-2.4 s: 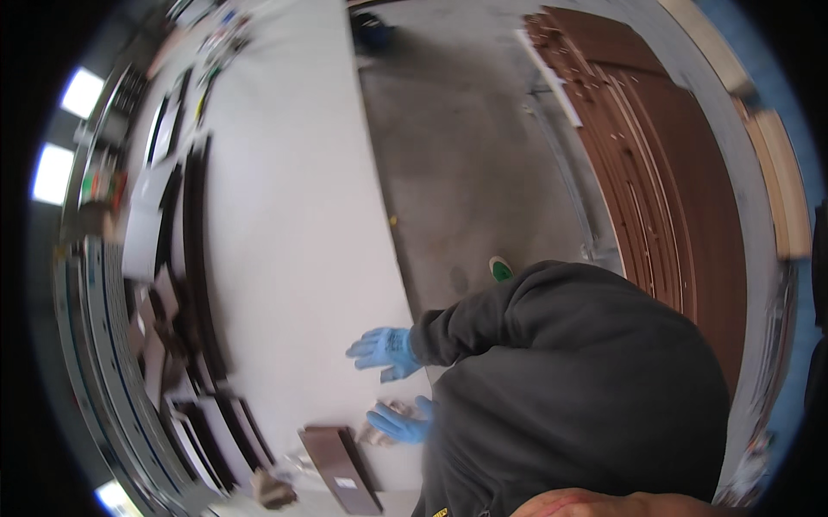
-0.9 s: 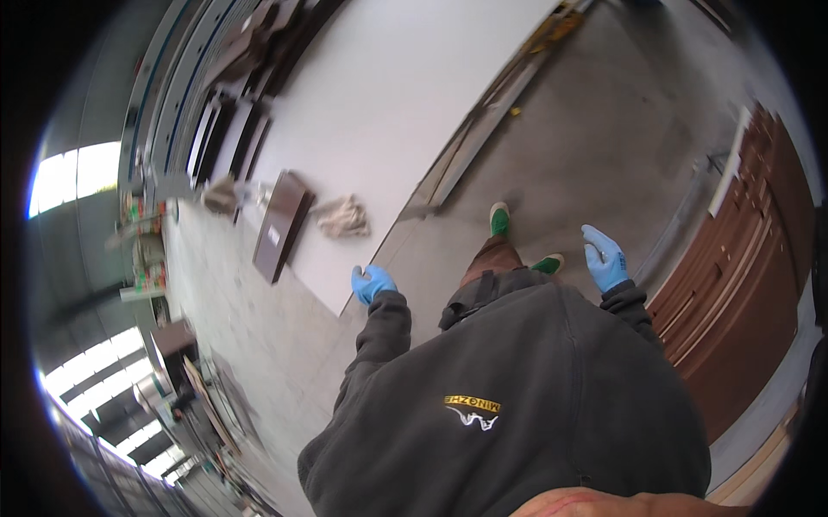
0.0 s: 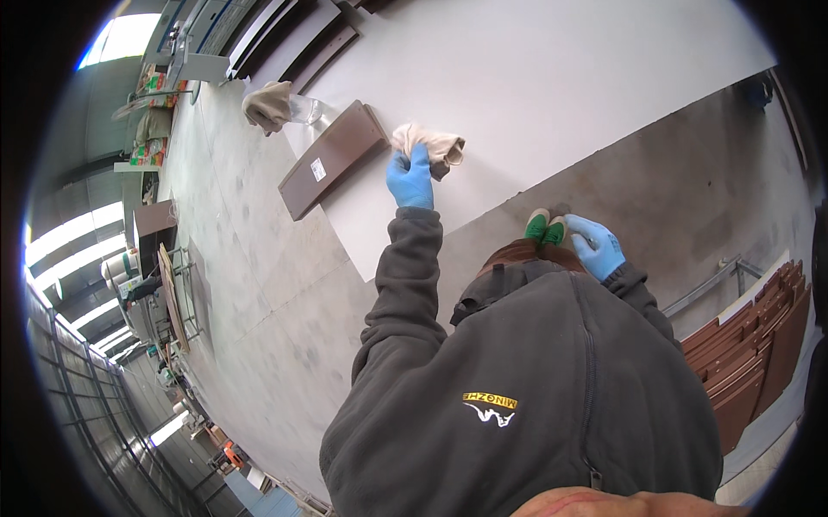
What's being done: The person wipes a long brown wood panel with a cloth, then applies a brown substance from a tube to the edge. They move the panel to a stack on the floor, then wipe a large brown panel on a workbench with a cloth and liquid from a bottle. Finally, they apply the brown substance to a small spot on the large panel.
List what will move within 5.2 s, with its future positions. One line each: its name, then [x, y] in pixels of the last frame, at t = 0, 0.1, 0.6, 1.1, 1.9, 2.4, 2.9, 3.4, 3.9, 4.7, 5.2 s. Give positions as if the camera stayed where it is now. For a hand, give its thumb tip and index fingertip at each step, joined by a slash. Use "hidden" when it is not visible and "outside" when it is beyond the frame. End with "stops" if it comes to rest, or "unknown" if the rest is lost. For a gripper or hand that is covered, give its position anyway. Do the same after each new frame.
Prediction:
beige wiping cloth: [430, 145] [436, 133] [457, 137] [516, 118] [513, 128] [495, 133] [485, 129] [490, 115] [500, 106] [470, 115] [440, 90]
left hand: [418, 144]/[423, 156] [425, 138]/[427, 147] [443, 172]/[446, 170] [475, 145]/[449, 128] [447, 178]/[437, 181] [452, 187]/[443, 187] [456, 169]/[445, 176] [455, 141]/[444, 152] [477, 140]/[465, 138] [448, 121]/[459, 116] [437, 96]/[434, 98]
right hand: [576, 237]/[570, 221] [569, 223]/[563, 204] [483, 168]/[472, 152] [563, 108]/[558, 108] [569, 112]/[570, 114] [570, 121]/[572, 107] [536, 124]/[533, 105] [561, 111]/[565, 93] [526, 141]/[515, 114] [490, 87]/[482, 98] [463, 95]/[448, 103]

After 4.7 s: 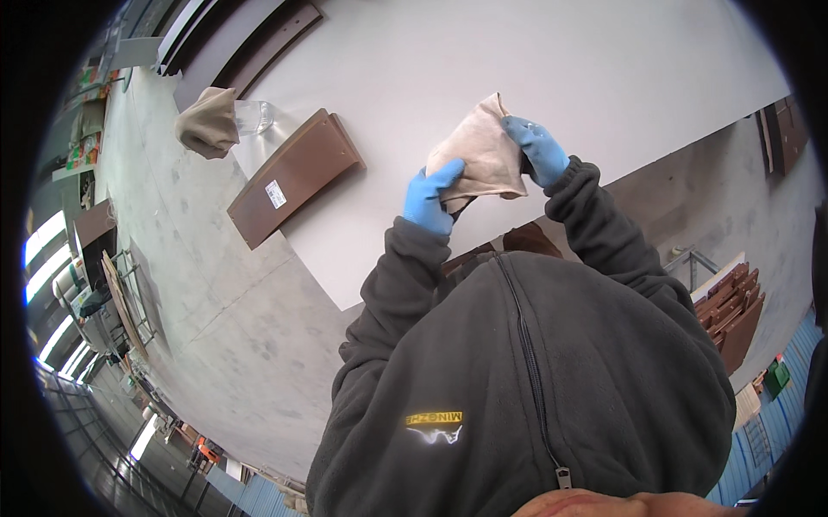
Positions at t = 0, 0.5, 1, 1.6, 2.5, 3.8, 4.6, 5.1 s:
beige wiping cloth: [479, 155] [446, 121] [464, 119] [437, 125] [437, 128] [299, 175] [640, 331] [606, 437]
tan rag: [207, 123] [207, 123] [207, 123] [180, 113] [218, 162] [218, 162] hidden hidden
clear plastic bottle with white cap: [252, 119] [252, 119] [252, 119] [252, 119] [252, 119] [209, 199] [600, 309] [605, 404]
left hand: [454, 162]/[461, 150] [444, 131]/[432, 124] [222, 150]/[227, 151] [153, 131]/[161, 119] [259, 192]/[239, 194] [204, 196]/[168, 198] [614, 364]/[646, 333] [597, 439]/[627, 433]
right hand: [504, 120]/[487, 124] [475, 133]/[447, 130] [469, 112]/[470, 105] [441, 118]/[443, 110] [437, 121]/[439, 115] [312, 182]/[295, 162] [620, 342]/[627, 324] [606, 443]/[612, 423]

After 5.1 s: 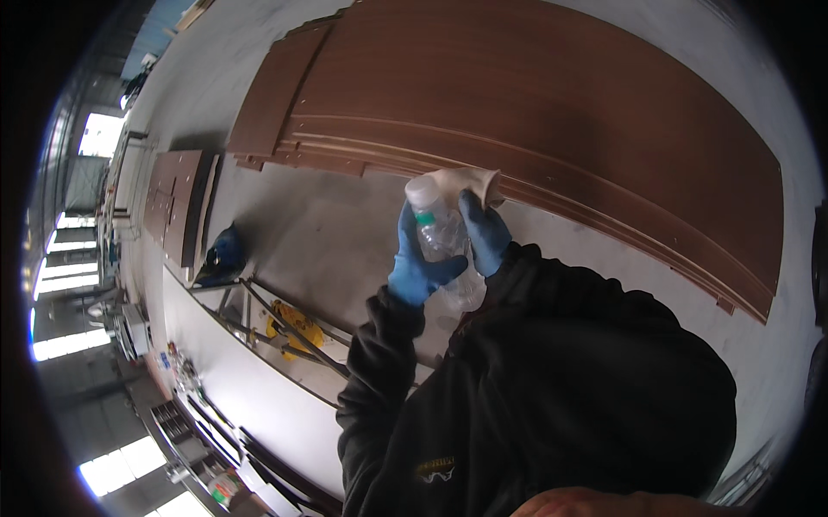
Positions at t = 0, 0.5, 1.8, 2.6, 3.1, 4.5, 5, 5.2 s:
beige wiping cloth: [466, 185] [509, 100] [579, 105] [579, 113] [582, 113] [623, 149] [423, 125] [322, 121]
clear plastic bottle with white cap: [445, 243] [474, 140] [554, 147] [545, 137] [544, 132] [555, 123] [289, 90] [238, 116]
left hand: [465, 258]/[417, 195] [468, 155]/[466, 111] [564, 127]/[567, 140] [544, 102]/[565, 127] [546, 97]/[566, 129] [566, 146]/[543, 98] [301, 89]/[280, 82] [244, 109]/[228, 110]
right hand: [465, 190]/[448, 197] [527, 100]/[501, 100] [612, 102]/[580, 95] [589, 112]/[569, 114] [599, 108]/[573, 114] [617, 165]/[613, 148] [411, 158]/[403, 140] [318, 147]/[311, 137]

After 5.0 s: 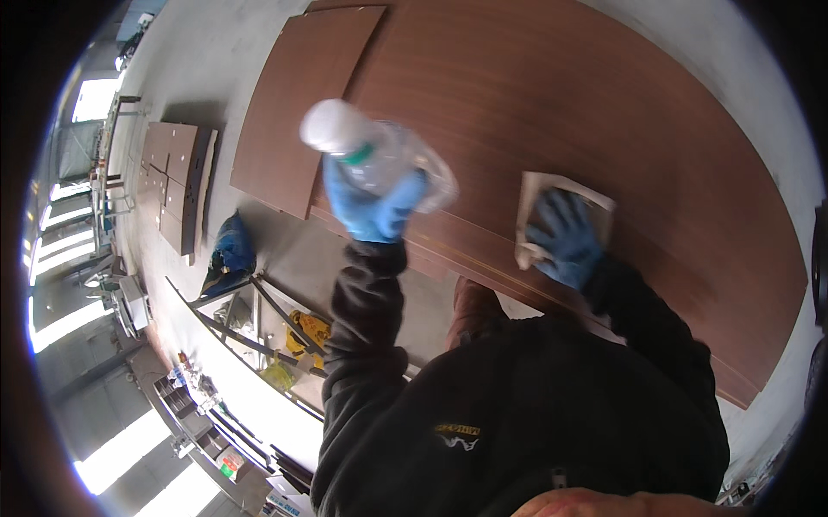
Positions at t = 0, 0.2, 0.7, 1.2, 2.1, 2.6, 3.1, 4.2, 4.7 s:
beige wiping cloth: [560, 217] [396, 155] [395, 90] [380, 167] [405, 20] [486, 5] [599, 52] [546, 60] [613, 159]
clear plastic bottle with white cap: [386, 158] [258, 156] [253, 130] stops
left hand: [422, 177]/[358, 129] [271, 148]/[237, 141] [264, 122]/[231, 128] [289, 166]/[250, 188] [363, 184]/[325, 176] [357, 183]/[325, 177] [358, 183]/[330, 173] [343, 182]/[332, 175] [322, 185]/[327, 175]
right hand: [538, 259]/[531, 232] [391, 199]/[377, 179] [379, 118]/[374, 106] [364, 197]/[353, 182] [384, 35]/[388, 28] [466, 12]/[468, 14] [563, 37]/[577, 41] [514, 69]/[520, 66] [575, 156]/[584, 139]

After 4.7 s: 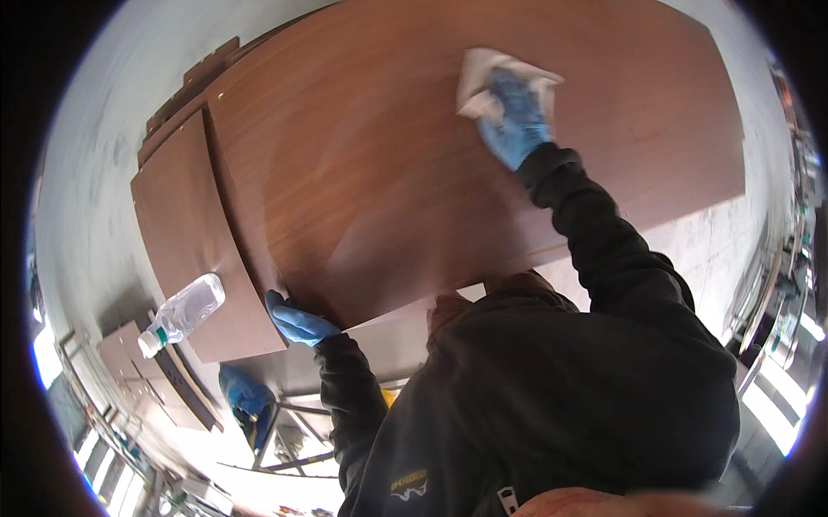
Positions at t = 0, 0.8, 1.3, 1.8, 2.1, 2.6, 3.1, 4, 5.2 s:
beige wiping cloth: [507, 90] [672, 176] [616, 156] [675, 145] [733, 134] [733, 106] [718, 68] [751, 109] [731, 59]
left hand: [275, 308]/[270, 293] [279, 279]/[266, 280] [476, 192]/[440, 189] [573, 149]/[557, 126] [659, 135]/[656, 111] [653, 138]/[642, 113] [650, 142]/[634, 115] [706, 121]/[704, 99] [708, 123]/[703, 101]
right hand: [471, 112]/[468, 91] [644, 166]/[650, 157] [602, 185]/[599, 167] [657, 167]/[657, 152] [714, 140]/[712, 132] [715, 107]/[715, 99] [706, 70]/[706, 69] [736, 109]/[737, 102] [714, 58]/[714, 51]

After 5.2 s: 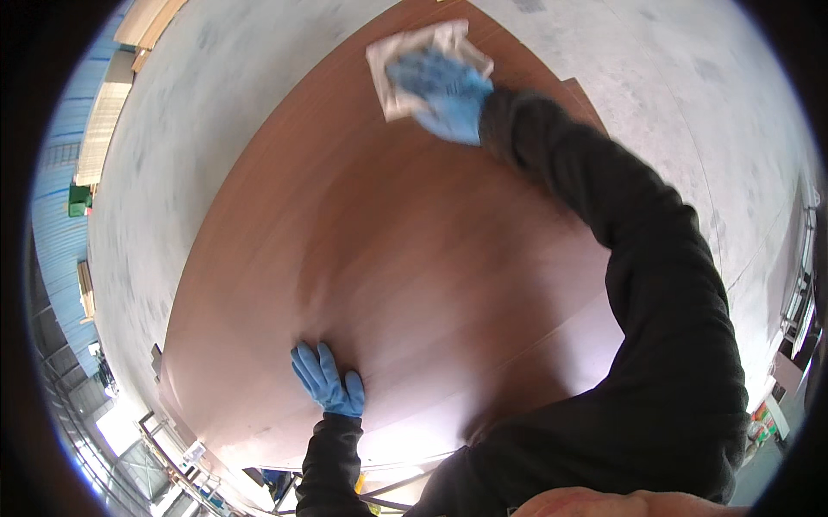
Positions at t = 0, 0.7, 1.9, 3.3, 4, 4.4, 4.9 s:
beige wiping cloth: [424, 67] [640, 142] [461, 227] [461, 227] [582, 341] [696, 283] [637, 332]
large brown wood panel: [395, 252] [395, 252] [362, 296] [388, 301] [444, 287] stops
left hand: [352, 370]/[320, 344] [357, 363]/[327, 339] [375, 365]/[338, 345] [399, 383]/[372, 364] [455, 372]/[429, 360] stops
right hand: [413, 105]/[396, 89] [641, 134]/[636, 140] [524, 16]/[541, 8] [585, 248]/[587, 208] [573, 369]/[558, 361] [705, 268]/[701, 251] [642, 316]/[637, 287]

